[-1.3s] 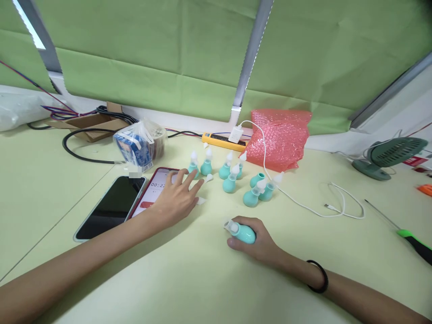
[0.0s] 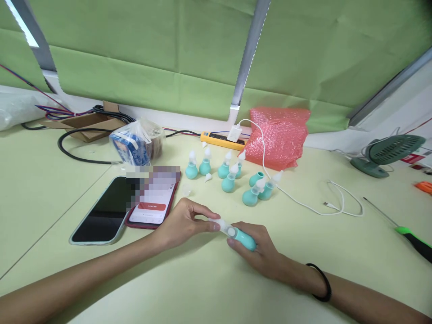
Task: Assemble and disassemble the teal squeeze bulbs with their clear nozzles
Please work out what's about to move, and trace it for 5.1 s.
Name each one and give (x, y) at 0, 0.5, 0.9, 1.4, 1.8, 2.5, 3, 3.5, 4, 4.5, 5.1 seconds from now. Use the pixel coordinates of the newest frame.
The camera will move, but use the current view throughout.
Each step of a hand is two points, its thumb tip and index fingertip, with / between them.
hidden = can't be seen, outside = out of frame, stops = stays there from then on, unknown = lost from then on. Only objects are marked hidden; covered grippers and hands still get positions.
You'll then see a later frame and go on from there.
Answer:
teal squeeze bulb: (246, 240) (246, 240) (245, 241) (250, 240) (265, 235) (288, 199) stops
white cone nozzle tip: (219, 223) (219, 229) (219, 229) (221, 231) (240, 227) (304, 186) stops
clear nozzle tube: (186, 192) (186, 192) (186, 192) (186, 192) (186, 192) (191, 193) (218, 229) (223, 233) (219, 236) (217, 236) (221, 238)
left hand: (222, 229)/(223, 222) (220, 234)/(225, 229) (220, 236)/(223, 229) (228, 240)/(232, 230) (223, 241)/(230, 220) (190, 195)/(197, 193) (213, 232)/(216, 227) (218, 237)/(222, 231) (219, 242)/(224, 237) (219, 241)/(221, 231) (219, 242)/(220, 244)
right hand: (231, 239)/(230, 242) (231, 245)/(234, 244) (231, 244)/(233, 243) (238, 240)/(233, 227) (253, 234)/(251, 230) (291, 192)/(291, 188) (242, 225)/(230, 214) (238, 214)/(233, 219) (227, 239)/(226, 244) (228, 241)/(226, 247) (231, 244)/(225, 247)

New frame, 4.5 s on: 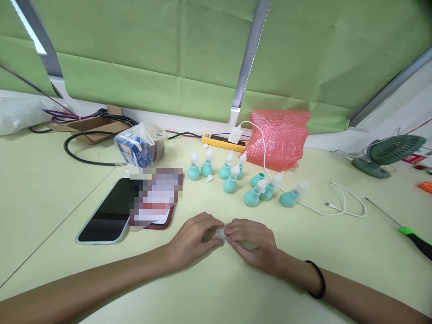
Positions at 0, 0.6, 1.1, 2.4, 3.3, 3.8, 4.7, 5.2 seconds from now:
teal squeeze bulb: (257, 181) (257, 181) (257, 181) (257, 181) (257, 181) (267, 149) (253, 232) (251, 241)
clear nozzle tube: (221, 235) (224, 237) (225, 237) (227, 238) (230, 238) (228, 231) (230, 233) (229, 235)
left hand: (222, 240)/(224, 231) (223, 240)/(223, 242) (222, 242)/(223, 243) (222, 244)/(224, 243) (221, 243)/(228, 238) (220, 237)/(227, 227) (220, 240)/(232, 228) (224, 242)/(234, 231)
right hand: (231, 240)/(230, 245) (234, 242)/(228, 245) (235, 247)/(229, 251) (231, 243)/(225, 240) (259, 169)/(261, 162) (272, 153)/(273, 152) (245, 233)/(240, 228) (247, 240)/(243, 238)

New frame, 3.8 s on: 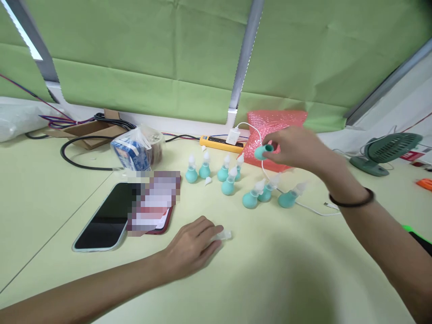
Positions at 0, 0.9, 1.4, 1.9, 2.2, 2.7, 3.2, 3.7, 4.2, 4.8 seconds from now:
teal squeeze bulb: (263, 152) (250, 236) (248, 246) (246, 250) (245, 247) (251, 245) (249, 242) (248, 253) (246, 256) (252, 258)
white cone nozzle tip: (208, 180) (208, 180) (208, 180) (208, 180) (208, 180) (211, 196) (216, 223) (217, 239) (216, 245) (220, 245)
clear nozzle tube: (224, 236) (226, 238) (225, 240) (228, 250) (225, 245) (234, 239) (229, 232) (228, 243) (226, 249) (232, 250)
left hand: (217, 242)/(224, 231) (216, 246)/(228, 234) (220, 247)/(230, 235) (220, 257)/(237, 249) (221, 250)/(237, 230) (210, 186)/(213, 187) (218, 232)/(219, 224) (220, 242)/(224, 243) (215, 247)/(221, 250) (222, 250)/(230, 248)
right hand: (268, 156)/(268, 154) (242, 237)/(236, 232) (244, 245)/(240, 243) (236, 260)/(232, 254) (229, 259)/(229, 250) (235, 252)/(236, 249) (234, 242)/(233, 233) (233, 254)/(232, 241) (231, 260)/(229, 246) (235, 261)/(235, 245)

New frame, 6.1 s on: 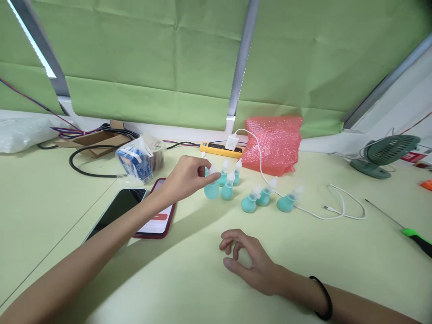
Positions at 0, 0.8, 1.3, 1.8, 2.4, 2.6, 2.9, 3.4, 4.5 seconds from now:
teal squeeze bulb: (191, 183) (191, 183) (192, 178) (239, 253) (245, 249) stops
white cone nozzle tip: hidden hidden hidden (231, 220) (219, 224) hidden hidden hidden hidden
left hand: (219, 176)/(209, 182) (201, 167)/(204, 154) (192, 160)/(198, 155) (242, 218)/(245, 215) (222, 233)/(207, 232) (220, 236)/(203, 232) (212, 233)/(207, 235) (211, 221)/(204, 224) (228, 234)/(223, 235)
right hand: (227, 262)/(223, 241) (228, 264)/(222, 254) (230, 262)/(224, 255) (239, 257)/(234, 226) (234, 238)/(234, 237) (233, 239)/(233, 236) (231, 241)/(232, 236) (232, 237)/(234, 234) (232, 241)/(235, 237)

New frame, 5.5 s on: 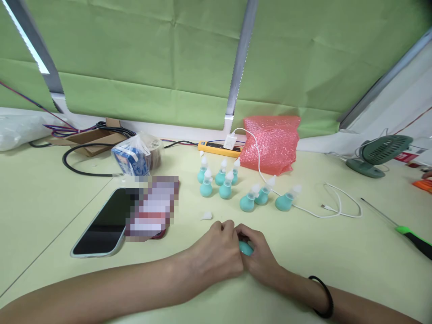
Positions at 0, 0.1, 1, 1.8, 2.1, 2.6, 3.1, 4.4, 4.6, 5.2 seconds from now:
teal squeeze bulb: (246, 248) (246, 248) (242, 242) (250, 264) (248, 273) (246, 275) (243, 275) (225, 226) stops
left hand: (225, 248)/(222, 257) (224, 242)/(221, 254) (211, 205)/(205, 212) (245, 248)/(219, 255) (248, 256)/(218, 263) (251, 258)/(215, 260) (238, 213)/(206, 226) (192, 195)/(192, 200) (190, 193)/(192, 200) (191, 203)/(201, 200)
right hand: (231, 249)/(233, 246) (230, 246)/(233, 244) (231, 237)/(235, 235) (234, 268)/(239, 264) (236, 277)/(236, 269) (236, 280)/(235, 269) (234, 286)/(227, 270) (238, 234)/(231, 225) (235, 237)/(230, 225) (244, 226)/(245, 215)

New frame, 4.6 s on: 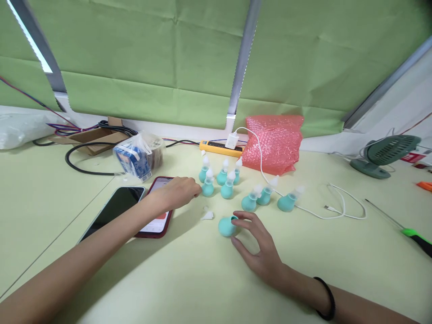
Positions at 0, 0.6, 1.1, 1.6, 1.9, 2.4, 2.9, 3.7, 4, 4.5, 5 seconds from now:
teal squeeze bulb: (227, 227) (225, 226) (225, 226) (217, 198) (214, 195) (214, 199) stops
teal squeeze bulb: (248, 203) (248, 203) (248, 203) (253, 213) (254, 218) (253, 254) (253, 245) (244, 243) (243, 244) (238, 253) (242, 262)
white cone nozzle tip: (258, 189) (258, 189) (258, 189) (261, 192) (244, 206) (232, 236) (212, 221) (201, 213) (198, 210) stops
left hand: (192, 193)/(194, 199) (193, 203)/(203, 199) (211, 199)/(212, 199) (222, 204)/(219, 202) (219, 196)/(221, 184) (244, 248)/(215, 244) (213, 227)/(208, 226) (234, 236)/(229, 234) (224, 234)/(222, 244) (216, 238)/(214, 253) (213, 251)/(213, 266)
right hand: (238, 237)/(232, 226) (247, 227)/(247, 216) (243, 215)/(244, 194) (248, 218)/(245, 203) (250, 228)/(238, 222) (248, 264)/(234, 262) (249, 256)/(236, 255) (242, 253)/(229, 252) (242, 254)/(229, 254) (236, 257)/(229, 259) (236, 259)/(237, 267)

